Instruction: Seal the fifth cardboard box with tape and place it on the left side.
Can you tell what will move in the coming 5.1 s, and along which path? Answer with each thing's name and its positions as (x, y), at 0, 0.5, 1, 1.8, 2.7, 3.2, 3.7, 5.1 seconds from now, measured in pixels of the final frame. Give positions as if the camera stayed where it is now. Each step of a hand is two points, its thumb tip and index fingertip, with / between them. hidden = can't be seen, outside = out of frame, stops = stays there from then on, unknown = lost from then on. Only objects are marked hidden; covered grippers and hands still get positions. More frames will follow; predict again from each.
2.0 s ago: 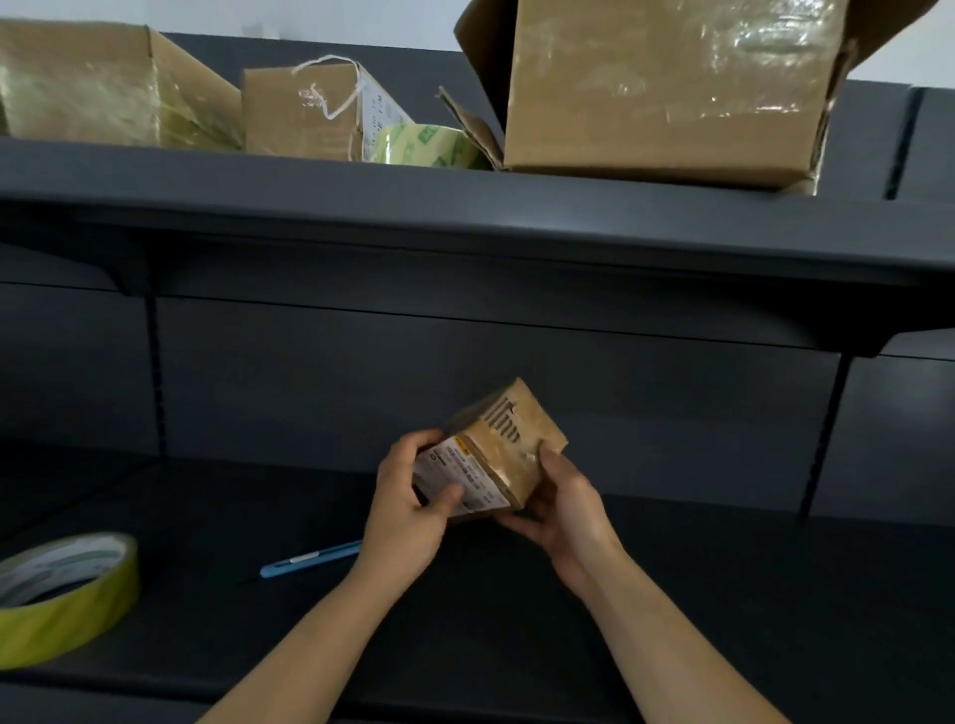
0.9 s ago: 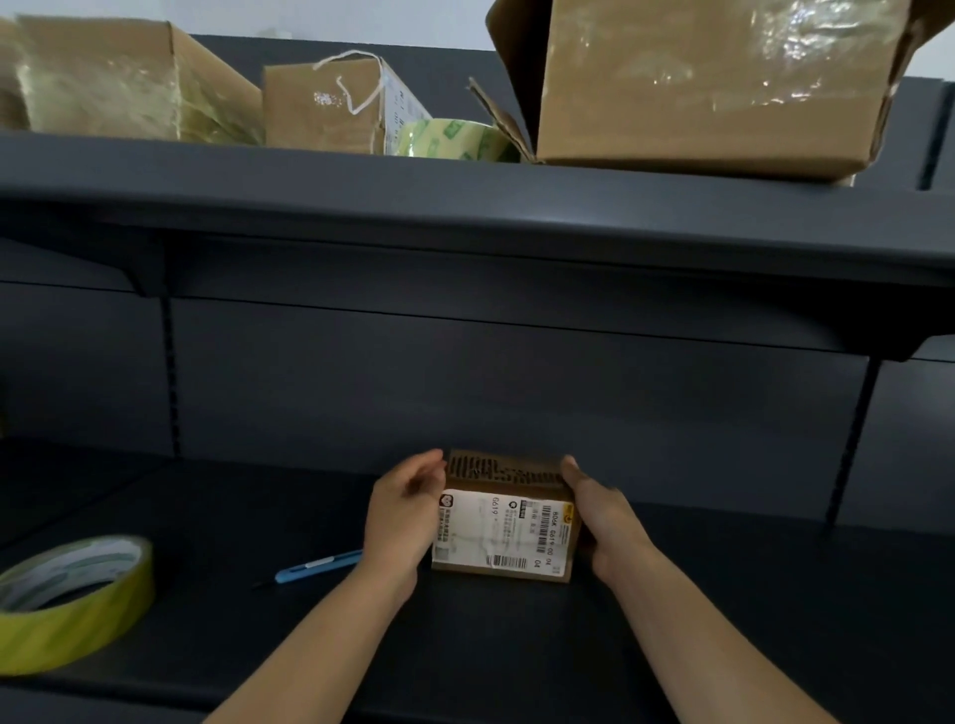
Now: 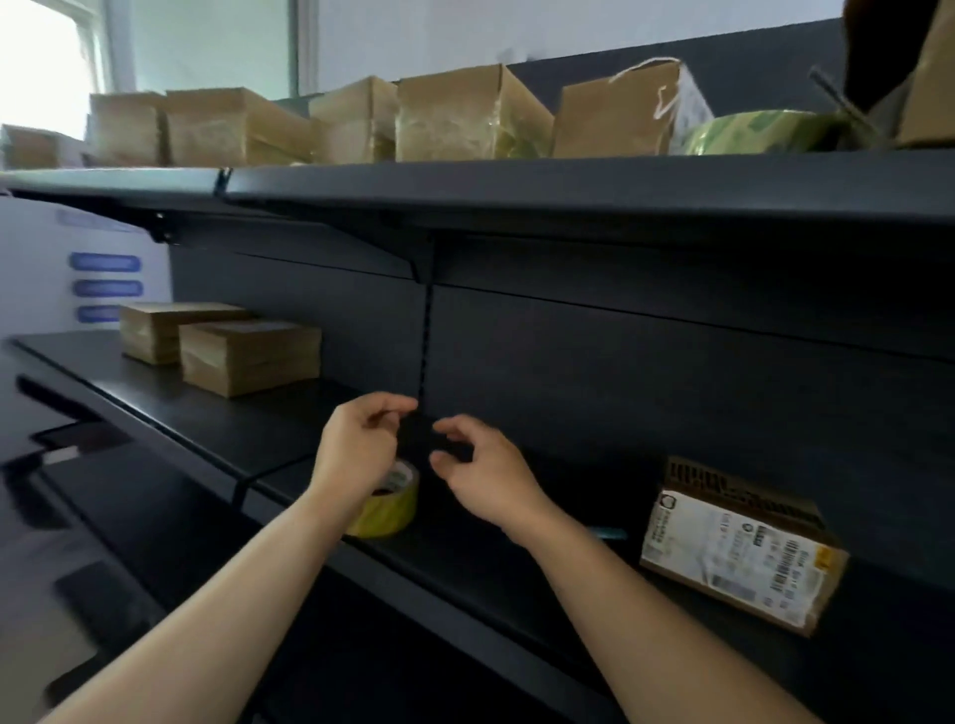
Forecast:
yellow tape roll: (380, 500) (367, 496) (423, 489) (469, 486) (460, 473) (483, 479) (489, 473) (560, 408)
left hand: (386, 412)/(414, 401) (300, 513)/(345, 471) (411, 457)/(419, 417) (445, 415)/(451, 414) (445, 431)/(466, 457) (479, 447)/(474, 420) (480, 442)/(488, 442) (535, 382)/(536, 378)
right hand: (432, 448)/(430, 419) (377, 506)/(363, 485) (411, 457)/(394, 459) (475, 455)/(457, 460) (471, 470)/(456, 449) (481, 461)/(466, 444) (487, 462)/(473, 443) (587, 426)/(577, 392)

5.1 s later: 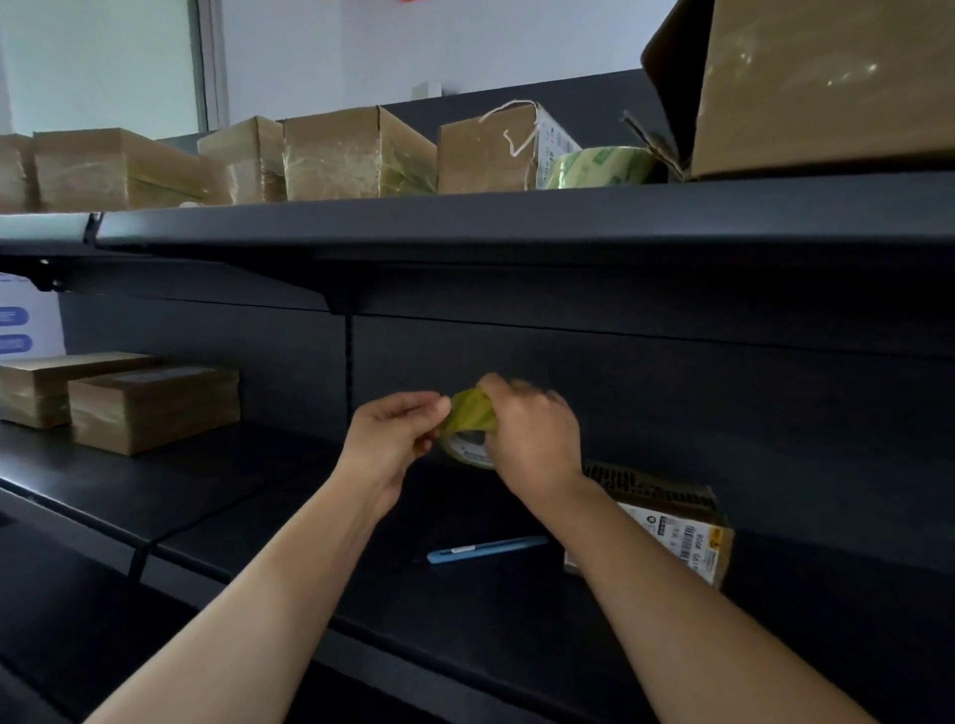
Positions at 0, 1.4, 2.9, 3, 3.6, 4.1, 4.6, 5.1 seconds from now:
small cardboard box with white label: (657, 525) (657, 525) (657, 525) (657, 525) (675, 539) (654, 535) (644, 539) (640, 531)
yellow tape roll: (473, 427) (867, 502) (809, 556) (809, 556) (818, 558) (835, 538) (835, 538) (779, 533)
left hand: (448, 405)/(448, 400) (554, 426)/(558, 434) (566, 490)/(568, 499) (568, 488)/(566, 498) (685, 545)/(660, 461) (653, 532)/(653, 461) (648, 536)/(641, 461) (639, 555)/(632, 457)
right hand: (504, 441)/(492, 410) (895, 489)/(858, 454) (834, 546)/(799, 516) (832, 545)/(797, 515) (782, 537)/(806, 472) (739, 515)/(688, 470) (651, 513)/(638, 470) (705, 503)/(711, 448)

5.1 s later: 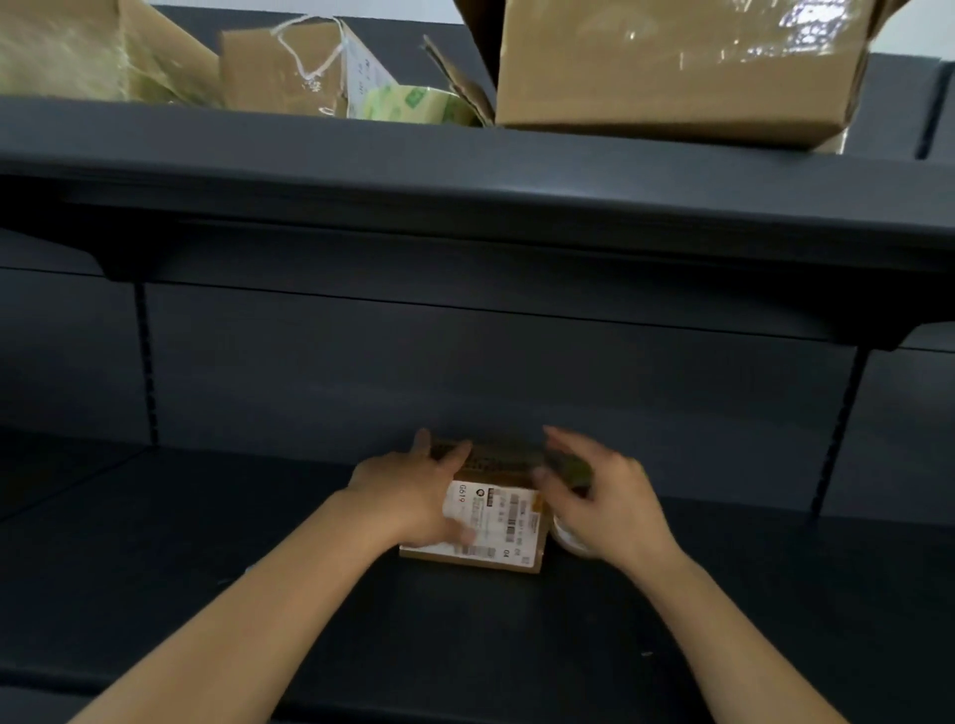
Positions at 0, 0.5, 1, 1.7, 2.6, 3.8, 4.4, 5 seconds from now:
small cardboard box with white label: (477, 508) (479, 516) (491, 488) (500, 524) (485, 525) (494, 532) (507, 574) (483, 555)
yellow tape roll: (579, 505) (594, 504) (615, 416) (613, 398) (611, 457) (540, 410) (497, 446) (566, 456)
left hand: (478, 530)/(474, 433) (535, 542)/(546, 417) (541, 485)/(515, 367) (517, 507)/(494, 396) (493, 515)/(477, 405) (495, 435)/(496, 409) (465, 488)/(466, 468) (470, 566)/(473, 460)
right hand: (535, 472)/(543, 418) (602, 483)/(582, 434) (608, 416)/(610, 410) (603, 355)/(618, 348) (595, 415)/(595, 414) (521, 434)/(531, 410) (497, 412)/(506, 413) (540, 425)/(538, 379)

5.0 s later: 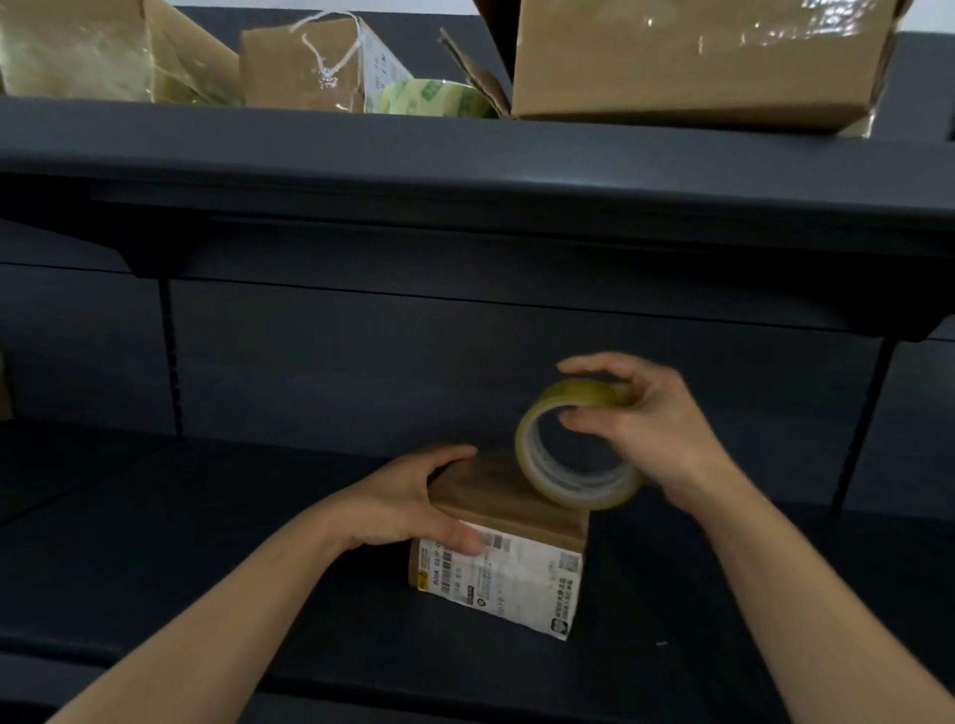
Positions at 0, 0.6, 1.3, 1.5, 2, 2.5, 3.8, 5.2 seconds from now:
small cardboard box with white label: (498, 545) (497, 543) (503, 546) (489, 541) (479, 534) (525, 519) (493, 532) (461, 510)
yellow tape roll: (582, 443) (663, 531) (646, 558) (634, 563) (620, 540) (621, 416) (609, 533) (511, 591)
left hand: (486, 555)/(488, 451) (473, 553)/(480, 447) (548, 568)/(579, 480) (608, 576)/(615, 473) (547, 590)/(557, 445) (584, 538)/(528, 396) (517, 535)/(517, 427) (497, 445)/(507, 425)
right hand: (554, 417)/(553, 371) (635, 503)/(598, 476) (605, 525)/(569, 499) (610, 531)/(571, 503) (616, 520)/(592, 462) (622, 404)/(619, 398) (584, 492)/(567, 460) (434, 545)/(463, 498)

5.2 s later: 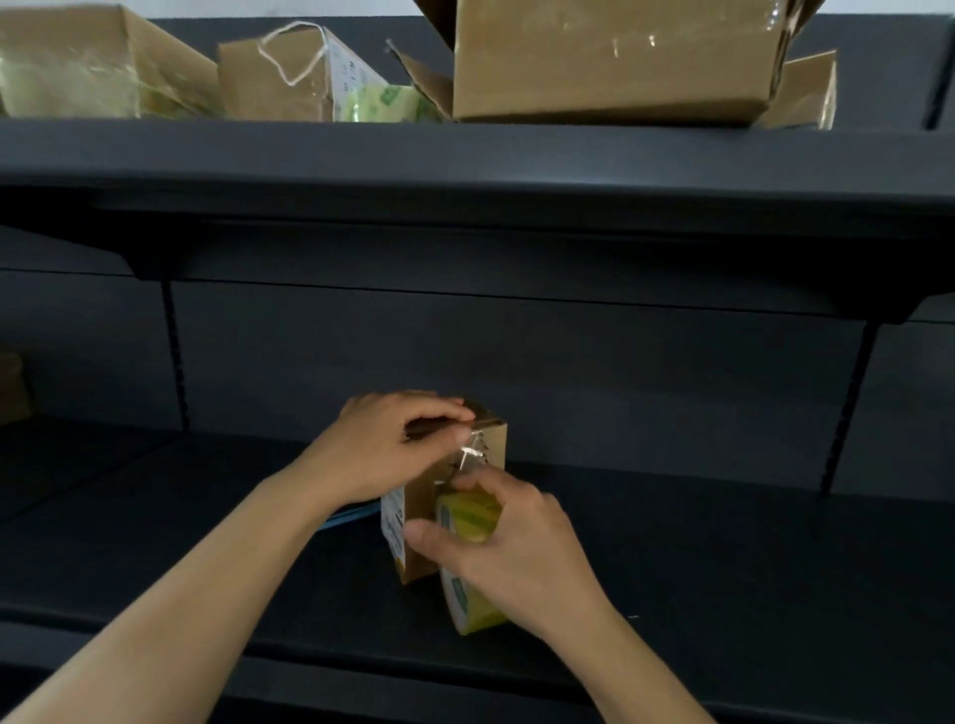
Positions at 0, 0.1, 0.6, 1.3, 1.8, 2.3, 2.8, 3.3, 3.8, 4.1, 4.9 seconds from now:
small cardboard box with white label: (440, 493) (439, 491) (432, 480) (413, 469) (443, 445) stops
yellow tape roll: (477, 563) (474, 561) (455, 551) (455, 551) (455, 551) (455, 551) (442, 545) (450, 539) (442, 541) stops
blue utility knife: (351, 515) (351, 515) (326, 497) (305, 482) (388, 361) (498, 413) (526, 463) (517, 461) (513, 468) (507, 473) (460, 439)
left hand: (471, 430)/(483, 411) (474, 446)/(484, 416) (464, 454)/(478, 413) (299, 485)/(293, 490) (389, 361)/(391, 367) (417, 478)/(440, 443) (419, 508)/(434, 484) (427, 497)/(441, 479) (418, 500)/(436, 484) stops
right hand: (406, 521)/(439, 479) (398, 525)/(433, 476) (459, 442)/(442, 430) (443, 411)/(439, 408) (443, 385)/(452, 363) (542, 399)/(520, 406) (494, 464)/(538, 474) (478, 455)/(529, 471) (472, 462)/(525, 470) (466, 468)/(525, 476) (438, 464)/(471, 374)

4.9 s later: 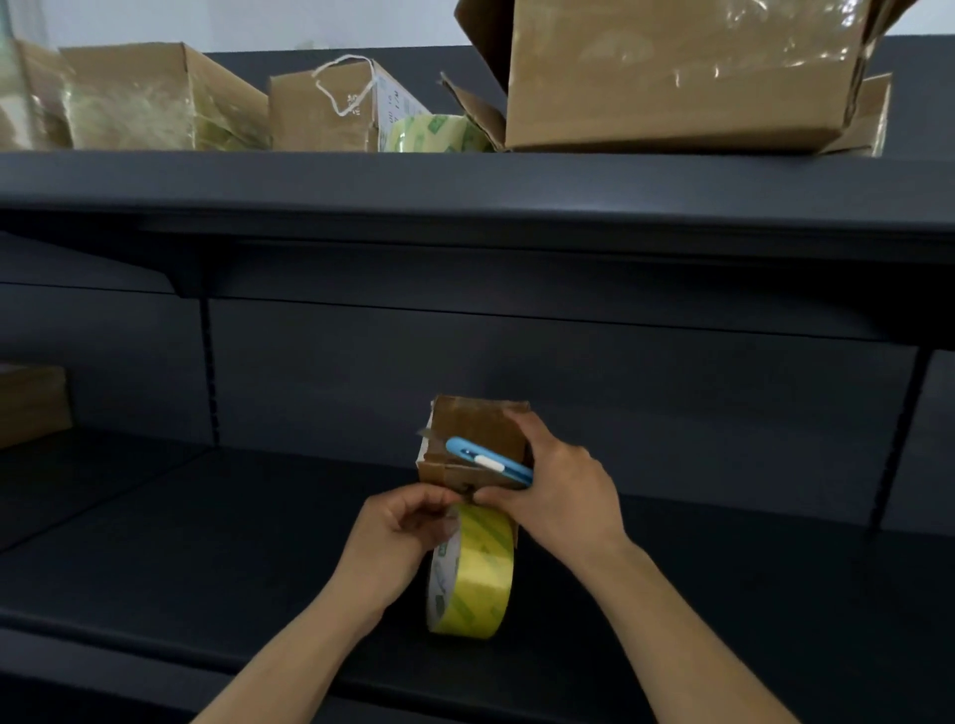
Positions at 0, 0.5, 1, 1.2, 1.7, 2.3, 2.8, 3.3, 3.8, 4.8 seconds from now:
small cardboard box with white label: (475, 463) (475, 466) (473, 464) (473, 464) (473, 464) (473, 464) (473, 464) (473, 465) (461, 474) (439, 451)
yellow tape roll: (472, 570) (460, 578) (446, 572) (443, 570) (436, 572) (347, 576) stops
blue utility knife: (495, 464) (498, 441) (498, 437) (487, 448) (477, 461) (482, 564) (479, 579) (506, 589) stops
left hand: (450, 525)/(468, 507) (447, 524)/(461, 501) (445, 516)/(465, 490) (428, 496)/(463, 488) (443, 492)/(443, 496) (292, 554)/(318, 558) (361, 475)/(367, 464) (436, 400)/(451, 418) (482, 471)/(498, 440) (425, 432)/(432, 420)
right hand: (470, 488)/(504, 396) (475, 451)/(506, 418) (457, 494)/(471, 498) (457, 485)/(463, 497) (443, 482)/(441, 487) (467, 576)/(485, 564) (472, 590)/(482, 568) (513, 415)/(541, 387) (515, 428)/(522, 453) (460, 437)/(473, 410)

